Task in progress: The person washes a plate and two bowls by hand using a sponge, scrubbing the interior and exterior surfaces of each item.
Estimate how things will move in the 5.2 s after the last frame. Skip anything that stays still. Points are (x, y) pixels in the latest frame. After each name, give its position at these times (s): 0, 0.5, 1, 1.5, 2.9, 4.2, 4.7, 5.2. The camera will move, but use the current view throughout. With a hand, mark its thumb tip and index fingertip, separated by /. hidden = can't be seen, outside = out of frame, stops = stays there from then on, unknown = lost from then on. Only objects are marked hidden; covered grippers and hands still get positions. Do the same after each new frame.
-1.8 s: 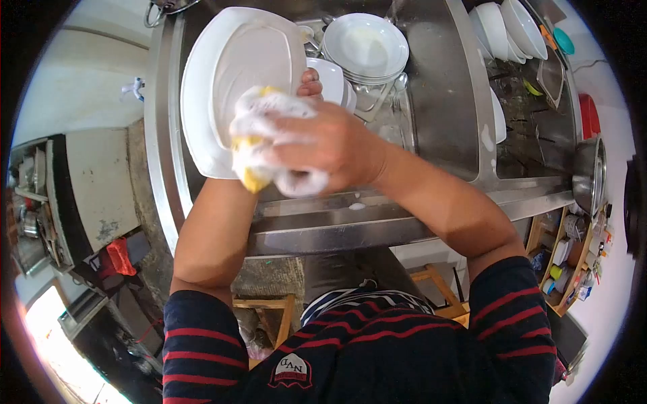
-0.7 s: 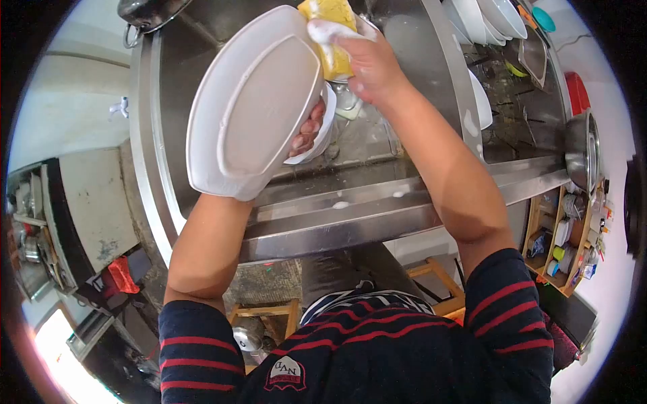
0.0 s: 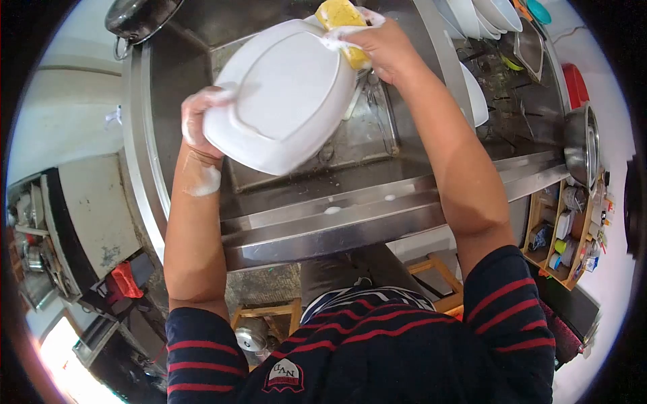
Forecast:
yellow soapy sponge: (345, 30) (246, 101) (243, 93) (268, 65) (287, 56) (292, 41) (318, 30) (344, 19)
white oblong dish: (282, 96) (237, 68) (238, 58) (248, 46) (240, 52) (228, 53) (244, 44) (312, 85)
left hand: (200, 83)/(238, 72) (220, 65)/(236, 60) (227, 74)/(239, 59) (238, 65)/(242, 47) (231, 66)/(231, 47) (229, 68)/(228, 53) (226, 66)/(232, 51) (291, 115)/(299, 92)
right hand: (335, 34)/(335, 20) (259, 115)/(241, 80) (264, 100)/(242, 64) (285, 77)/(269, 40) (299, 70)/(293, 43) (296, 54)/(296, 28) (319, 27)/(322, 4) (346, 8)/outside

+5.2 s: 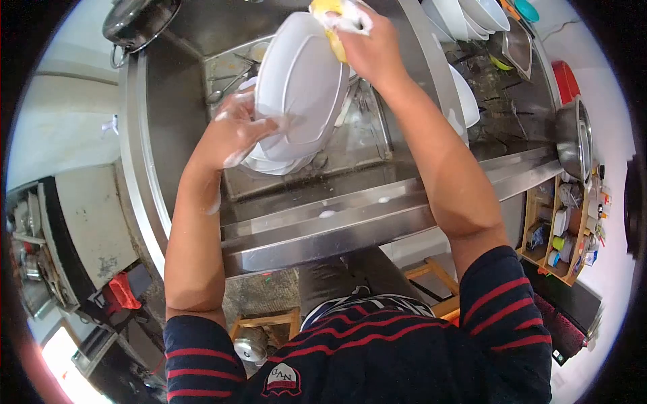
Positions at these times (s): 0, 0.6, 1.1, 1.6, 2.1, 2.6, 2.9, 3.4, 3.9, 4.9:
yellow soapy sponge: (333, 25) (307, 43) (319, 38) (336, 26) (505, 33) (530, 108) (526, 104) (525, 104) (515, 100) (348, 44)
white oblong dish: (301, 88) (253, 112) (271, 112) (273, 117) (268, 138) stops
white oblong dish: (465, 97) (465, 97) (465, 97) (465, 97) (465, 97) (445, 107) (459, 93) (484, 27) (401, 21) (246, 58)
left hand: (284, 121)/(291, 98) (247, 116)/(247, 98) (276, 140)/(266, 116) (281, 126)/(270, 111) (446, 54)/(452, 48) (455, 84)/(460, 84) (461, 67)/(465, 69) (467, 24)/(459, 17) (396, 53)/(378, 39) (233, 88)/(233, 81)
right hand: (334, 15)/(331, 1) (308, 36)/(314, 13) (322, 35)/(324, 20) (337, 23)/(346, 12) (519, 31)/(508, 20) (538, 105)/(533, 96) (535, 100)/(528, 92) (535, 100)/(529, 93) (526, 93)/(517, 86) (362, 39)/(354, 26)

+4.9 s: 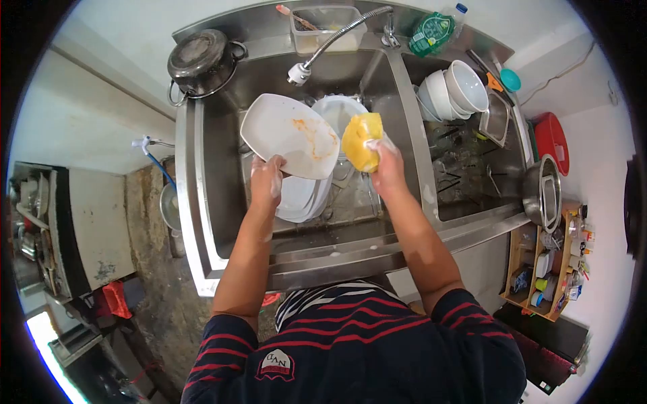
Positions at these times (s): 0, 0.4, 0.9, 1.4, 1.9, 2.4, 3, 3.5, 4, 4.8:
yellow soapy sponge: (362, 140) (341, 132) (312, 149) (366, 188) (318, 201) (379, 169) (333, 148) (337, 202) (328, 137) (323, 133)
white oblong dish: (290, 136) (299, 145) (304, 158) (318, 167) (315, 163) (319, 171) (329, 180) (315, 168) (329, 179) (320, 171)
left hand: (280, 159)/(279, 152) (283, 158)/(286, 153) (283, 148)/(286, 145) (297, 152)/(297, 146) (286, 145)/(290, 145) (296, 149)/(298, 146) (318, 154)/(318, 153) (291, 145)/(294, 147) (303, 153)/(305, 152) (296, 147)/(298, 145)
right hand: (371, 140)/(367, 125) (340, 140)/(348, 113) (328, 164)/(319, 145) (371, 195)/(369, 178) (335, 210)/(325, 199) (390, 164)/(384, 155) (335, 155)/(338, 140) (349, 211)/(341, 204) (341, 153)/(335, 138) (336, 146)/(335, 129)

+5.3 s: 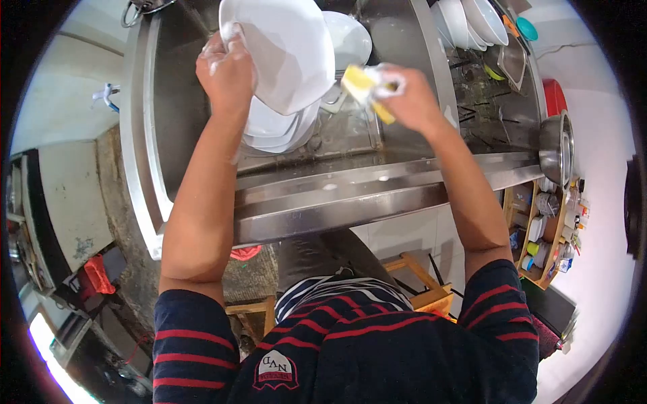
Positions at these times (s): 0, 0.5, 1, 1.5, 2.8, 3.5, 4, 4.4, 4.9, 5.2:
yellow soapy sponge: (366, 91) (374, 36) (371, 31) (366, 42) (272, 85) (331, 31) (303, 53) (356, 28) (373, 20) (339, 26)
white oblong dish: (279, 48) (281, 50) (274, 47) (292, 52) (311, 49) (270, 63) (275, 65) (279, 58) (304, 35) (308, 42)
left hand: (236, 27)/(242, 30) (229, 28)/(239, 27) (223, 32)/(232, 31) (241, 31)/(247, 31) (286, 55)/(319, 77) (285, 52)/(323, 63) (281, 57)/(311, 67) (287, 46)/(338, 74) (203, 21)/(265, 13) (280, 29)/(288, 34)
right hand: (373, 90)/(370, 76) (384, 36)/(379, 30) (397, 25)/(382, 14) (369, 26)/(351, 23) (296, 115)/(284, 56) (320, 58)/(330, 15) (306, 88)/(299, 42) (360, 29)/(356, 4) (369, 23)/(371, 4) (340, 43)/(351, 12)

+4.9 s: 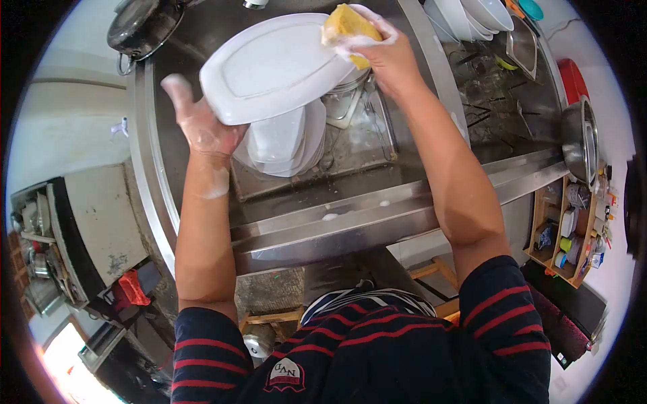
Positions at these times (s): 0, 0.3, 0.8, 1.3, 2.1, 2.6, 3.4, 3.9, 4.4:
yellow soapy sponge: (349, 33) (315, 48) (289, 72) (368, 27) (287, 68) (327, 58) (325, 57) (357, 37) (290, 74)
white oblong dish: (278, 68) (288, 70) (277, 67) (297, 65) (292, 82) (288, 79) (278, 71) (310, 84) (299, 88)
left hand: (177, 77)/(237, 52) (255, 65)/(268, 65) (242, 72)/(255, 68) (242, 77)/(249, 69) (253, 74)/(267, 70) (239, 68)/(258, 67) (227, 69)/(240, 64) (267, 73)/(278, 69) (257, 71)/(274, 69)
right hand: (344, 39)/(345, 15) (321, 66)/(324, 29) (307, 84)/(310, 47) (363, 34)/(373, 15) (289, 93)/(285, 60) (318, 79)/(317, 50) (319, 76)/(312, 45) (350, 44)/(359, 23) (291, 93)/(287, 60)

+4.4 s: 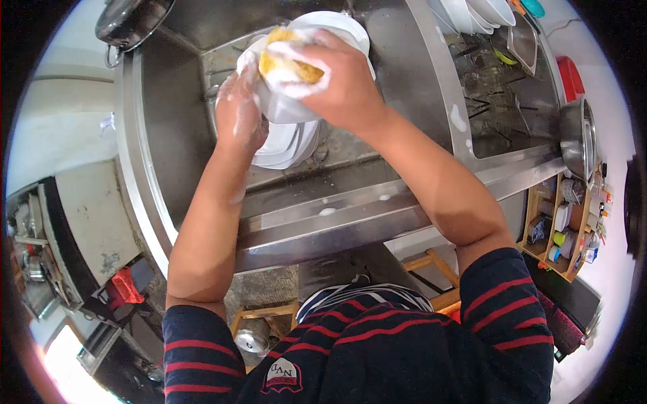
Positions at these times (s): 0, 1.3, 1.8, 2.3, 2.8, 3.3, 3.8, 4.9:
yellow soapy sponge: (287, 60) (346, 19) (320, 43) (360, 26) (328, 36) (264, 95) (344, 23) (339, 27)
white oblong dish: (295, 76) (316, 76) (278, 46) (296, 48) (284, 60) (247, 48) (294, 68) (324, 108)
left hand: (251, 57)/(268, 55) (290, 81)/(295, 69) (245, 63)/(243, 52) (293, 89)/(291, 66) (255, 79)/(277, 63) (236, 69)/(239, 62) (271, 80)/(283, 73) (311, 124)/(311, 110)
right hand: (288, 80)/(285, 45) (340, 32)/(344, 3) (318, 57)/(319, 24) (365, 16)/outside (326, 46)/(332, 4) (272, 113)/(264, 70) (338, 27)/outside (325, 39)/(332, 3)

